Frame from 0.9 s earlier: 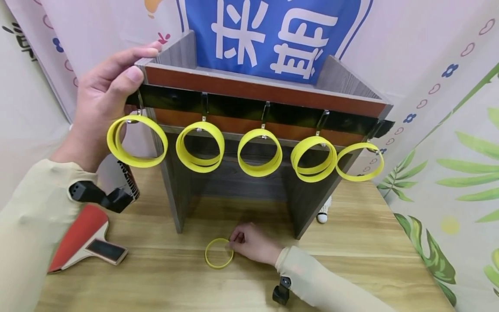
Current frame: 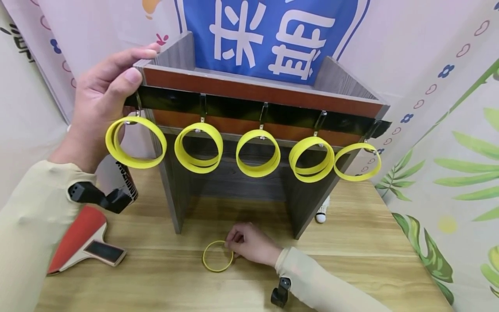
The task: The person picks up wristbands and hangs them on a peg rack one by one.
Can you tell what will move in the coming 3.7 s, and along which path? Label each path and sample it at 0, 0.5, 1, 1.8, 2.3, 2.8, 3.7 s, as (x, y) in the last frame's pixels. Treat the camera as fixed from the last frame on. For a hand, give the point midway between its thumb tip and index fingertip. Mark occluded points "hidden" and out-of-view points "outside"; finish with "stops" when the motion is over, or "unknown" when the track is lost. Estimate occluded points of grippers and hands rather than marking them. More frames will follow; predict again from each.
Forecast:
yellow wristband: (218, 257) (221, 252) (240, 251) (276, 231) (308, 209) (356, 173) (362, 165)
right hand: (220, 245) (226, 242) (244, 239) (284, 219) (321, 199) (371, 171) (374, 166)

